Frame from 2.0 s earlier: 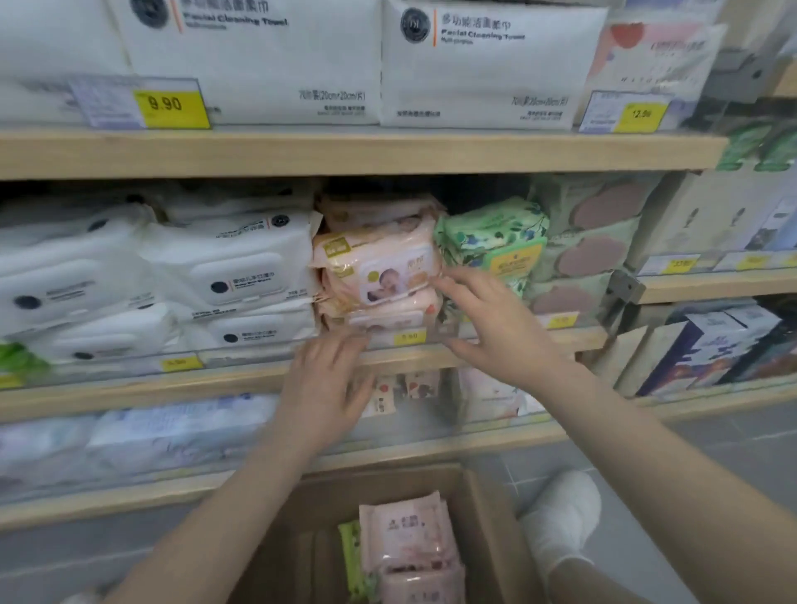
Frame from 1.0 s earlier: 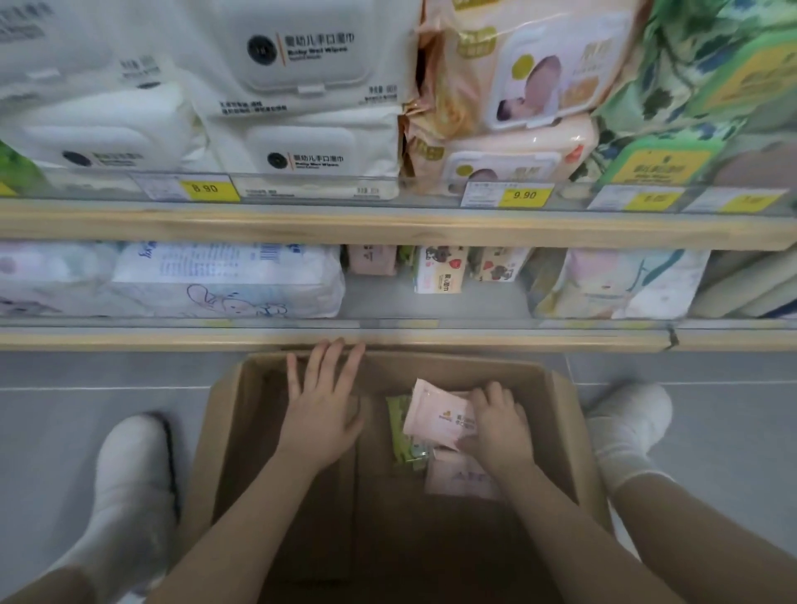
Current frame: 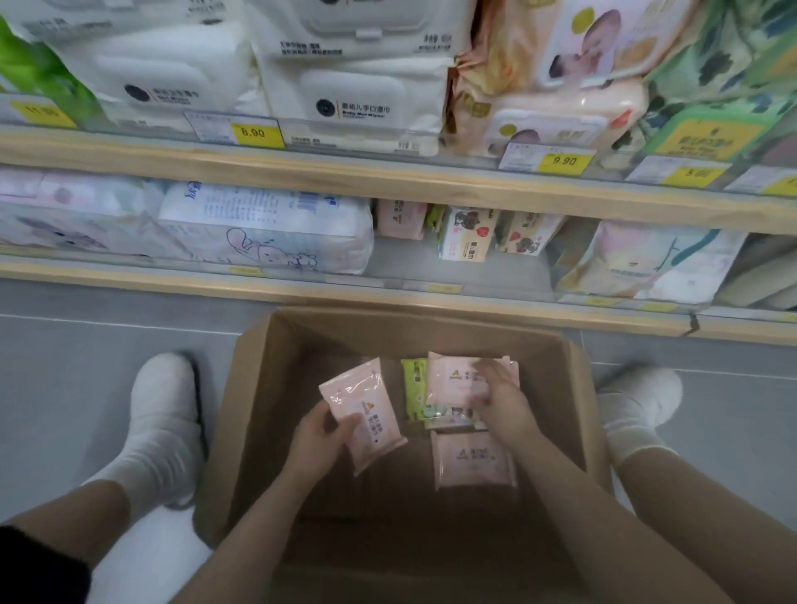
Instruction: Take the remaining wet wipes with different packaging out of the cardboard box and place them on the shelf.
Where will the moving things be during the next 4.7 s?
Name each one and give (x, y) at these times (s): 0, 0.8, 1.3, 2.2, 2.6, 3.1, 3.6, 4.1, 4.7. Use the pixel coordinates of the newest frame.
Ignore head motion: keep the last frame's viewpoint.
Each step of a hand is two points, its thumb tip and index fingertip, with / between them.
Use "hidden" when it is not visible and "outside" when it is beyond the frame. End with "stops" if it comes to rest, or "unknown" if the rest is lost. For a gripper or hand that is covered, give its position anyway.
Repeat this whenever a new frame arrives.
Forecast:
pink wet wipes pack: (364, 415) (322, 304) (324, 290) (384, 261) (397, 237) (400, 223) (398, 232) stops
pink wet wipes pack: (463, 380) (446, 258) (403, 222) (396, 201) (396, 201) hidden hidden hidden hidden
pink wet wipes pack: (473, 458) (473, 458) (473, 458) (473, 458) (473, 458) (473, 458) (473, 458) (473, 458) (450, 476)
left hand: (355, 416)/(353, 402) (319, 296)/(317, 282) (316, 281)/(319, 273) (350, 270)/(352, 273) (351, 313)/(344, 306) (352, 313)/(344, 309) (434, 377)/(436, 364) (463, 480)/(472, 430) (429, 478)/(435, 448)
right hand: (475, 398)/(474, 364) (453, 270)/(461, 258) (411, 227)/(421, 224) (399, 282)/(397, 268) (412, 245)/(409, 248) (405, 241)/(421, 232) (520, 357)/(522, 339) (563, 437)/(572, 395) (548, 442)/(548, 408)

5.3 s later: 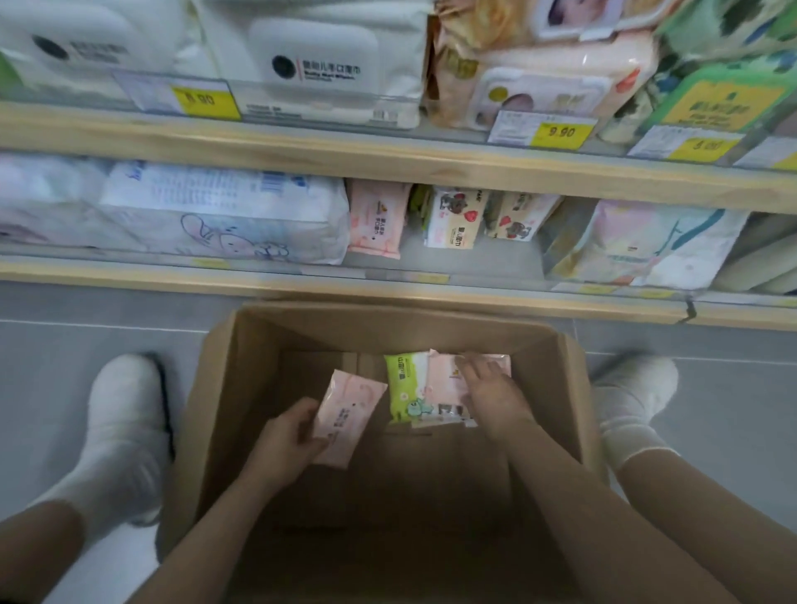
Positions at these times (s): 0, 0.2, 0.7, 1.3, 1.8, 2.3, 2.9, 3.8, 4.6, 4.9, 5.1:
pink wet wipes pack: (346, 418) (351, 419) (306, 331) (294, 285) (339, 291) (394, 229) (378, 235) (381, 222) stops
pink wet wipes pack: (458, 379) (456, 380) (425, 304) (378, 221) (369, 200) (369, 200) (369, 200) hidden hidden hidden hidden
green and white wet wipes pack: (406, 386) (406, 386) (406, 386) (406, 386) (406, 386) (406, 386) (406, 386) (406, 386) (394, 375) (395, 372) (388, 377)
left hand: (328, 440)/(325, 418) (333, 438)/(332, 421) (295, 363)/(286, 341) (279, 316)/(269, 290) (329, 329)/(321, 299) (318, 356)/(312, 299) (320, 365)/(310, 298) (325, 357)/(309, 299) (413, 399)/(377, 359) (424, 395)/(385, 368) (409, 408)/(370, 364)
right hand: (466, 388)/(457, 351) (464, 391)/(455, 346) (438, 306)/(466, 312) (395, 220)/(396, 222) (372, 303)/(371, 290) (412, 244)/(411, 241) (396, 243)/(401, 231) (419, 264)/(433, 234) (552, 411)/(575, 370) (548, 414)/(571, 374) (547, 402)/(564, 362)

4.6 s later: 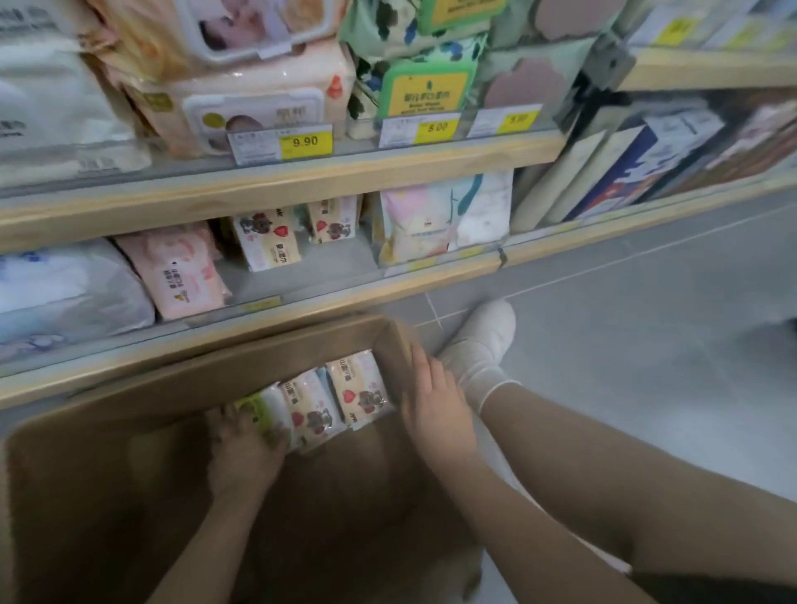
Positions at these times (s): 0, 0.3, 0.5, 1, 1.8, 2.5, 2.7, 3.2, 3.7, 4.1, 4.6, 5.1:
green and white wet wipes pack: (264, 411) (269, 406) (258, 416) (180, 461) (172, 403) (178, 319) (179, 318) (216, 308) (263, 250) (273, 254) (264, 251) (264, 251)
beige bear wet wipes pack: (311, 407) (311, 407) (311, 407) (296, 408) (267, 357) (256, 252) (257, 249) (183, 252) (183, 252) (183, 252) hidden hidden
left hand: (288, 429)/(238, 403) (302, 418)/(254, 407) (287, 439)/(231, 412) (207, 481)/(145, 457) (202, 444)/(131, 404) (203, 354)/(138, 306) (204, 356)/(140, 305) (238, 347)/(170, 291) (225, 379)/(189, 365) (221, 374)/(187, 365) (319, 395)/(313, 374) (354, 389)/(335, 382)
right hand: (406, 390)/(415, 346) (405, 394)/(414, 350) (394, 387)/(397, 344) (306, 415)/(317, 378) (289, 363)/(294, 354) (280, 248)/(285, 245) (286, 244)/(297, 238) (218, 324)/(224, 319) (278, 247)/(299, 251) (291, 243)/(299, 236) (394, 320)/(403, 310) (410, 368)/(407, 352)

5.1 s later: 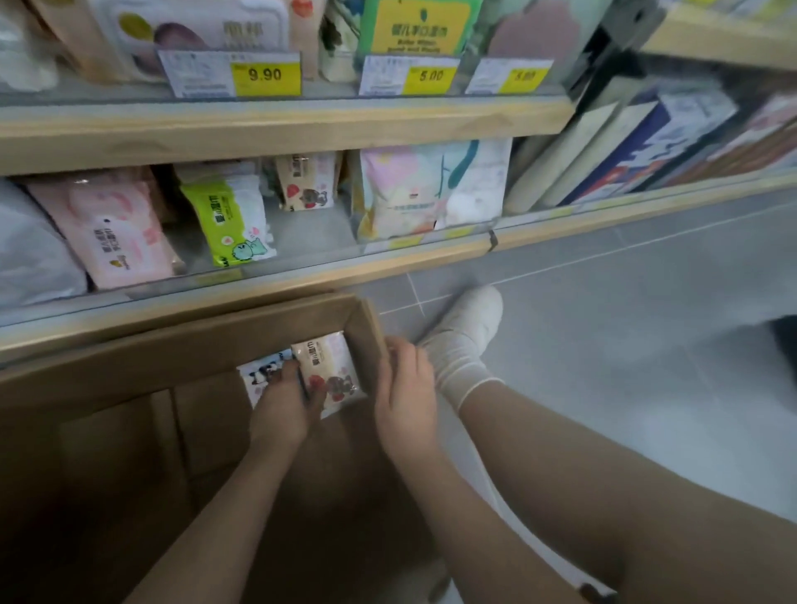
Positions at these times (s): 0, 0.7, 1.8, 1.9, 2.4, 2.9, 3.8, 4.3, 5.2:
beige bear wet wipes pack: (330, 371) (235, 419) (166, 391) (139, 365) (85, 315) (109, 310) (239, 226) (228, 227) (228, 228)
beige bear wet wipes pack: hidden (287, 389) (196, 382) (148, 337) (179, 217) (120, 200) (120, 200) (120, 200) hidden
left hand: (322, 375)/(303, 367) (228, 436)/(215, 428) (151, 413)/(129, 415) (124, 388)/(103, 387) (74, 334)/(49, 320) (109, 329)/(78, 311) (184, 363)/(160, 326) (188, 362)/(160, 321) (293, 408)/(252, 400)
right hand: (384, 357)/(382, 339) (315, 387)/(310, 359) (281, 341)/(286, 340) (266, 300)/(260, 303) (248, 216)/(257, 219) (219, 255)/(233, 231) (264, 235)/(286, 213) (238, 221)/(259, 220) (371, 338)/(373, 303)

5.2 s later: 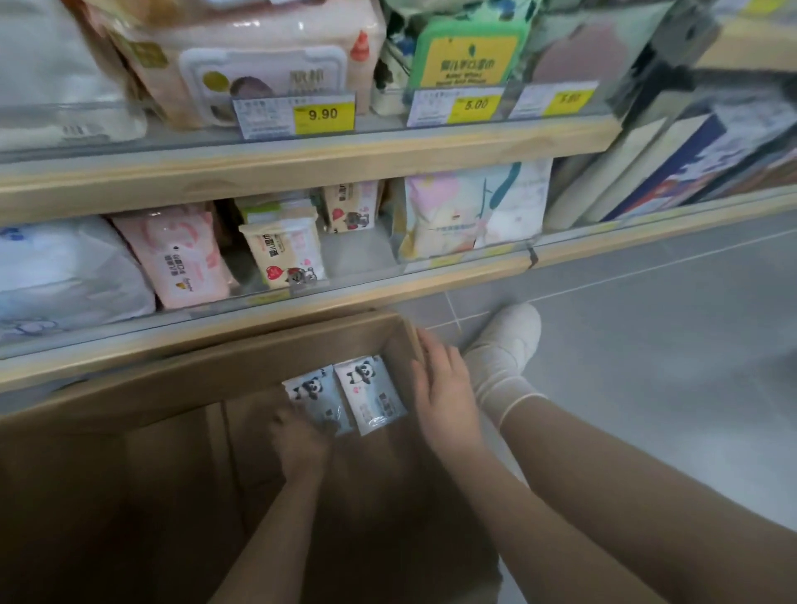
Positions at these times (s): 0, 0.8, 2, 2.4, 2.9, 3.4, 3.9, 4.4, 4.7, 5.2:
blue panda wet wipes pack: (318, 400) (231, 462) (206, 293) (233, 279) (261, 279) (338, 230) (347, 213) stops
blue panda wet wipes pack: (370, 392) (363, 389) (354, 218) (356, 216) (340, 218) hidden hidden hidden hidden hidden
left hand: (335, 424)/(295, 415) (240, 480)/(221, 473) (210, 322)/(184, 304) (231, 306)/(209, 291) (263, 303)/(239, 291) (284, 324)/(275, 318) (277, 340)/(267, 348) (311, 388)/(313, 355) (352, 426)/(341, 393) (367, 401)/(339, 389)
right hand: (414, 358)/(416, 323) (359, 403)/(377, 371) (357, 229)/(362, 225) (367, 221)/(374, 220) (322, 264)/(322, 253) (356, 239)/(354, 237) (377, 241)/(377, 223) (406, 341)/(407, 315) (412, 356)/(410, 322) (407, 358)/(408, 327)

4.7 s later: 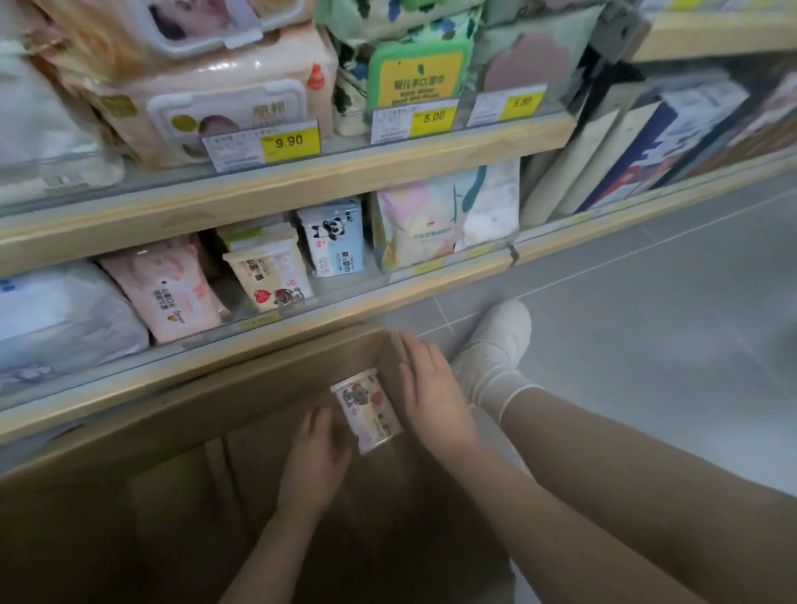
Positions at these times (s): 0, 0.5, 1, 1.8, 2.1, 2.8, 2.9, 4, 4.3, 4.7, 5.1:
beige bear wet wipes pack: (367, 410) (367, 401) (324, 423) (348, 291) (332, 251) (343, 248) (341, 248) (342, 233) (342, 233) (341, 233) (340, 243)
left hand: (353, 438)/(339, 406) (368, 413)/(339, 404) (324, 432)/(310, 421) (292, 388)/(264, 356) (273, 382)/(260, 359) (280, 371)/(264, 360) (288, 364)/(267, 349) (353, 256)/(317, 220) (332, 244)/(298, 211) (331, 244)/(297, 219) (264, 289)/(238, 273)
right hand: (403, 361)/(398, 329) (398, 364)/(397, 334) (402, 363)/(400, 335) (365, 287)/(357, 278) (356, 248)/(364, 267) (362, 252)/(358, 247) (365, 260)/(356, 245) (359, 254)/(348, 219) (356, 239)/(355, 243) (354, 230)/(355, 230) (323, 267)/(319, 240)

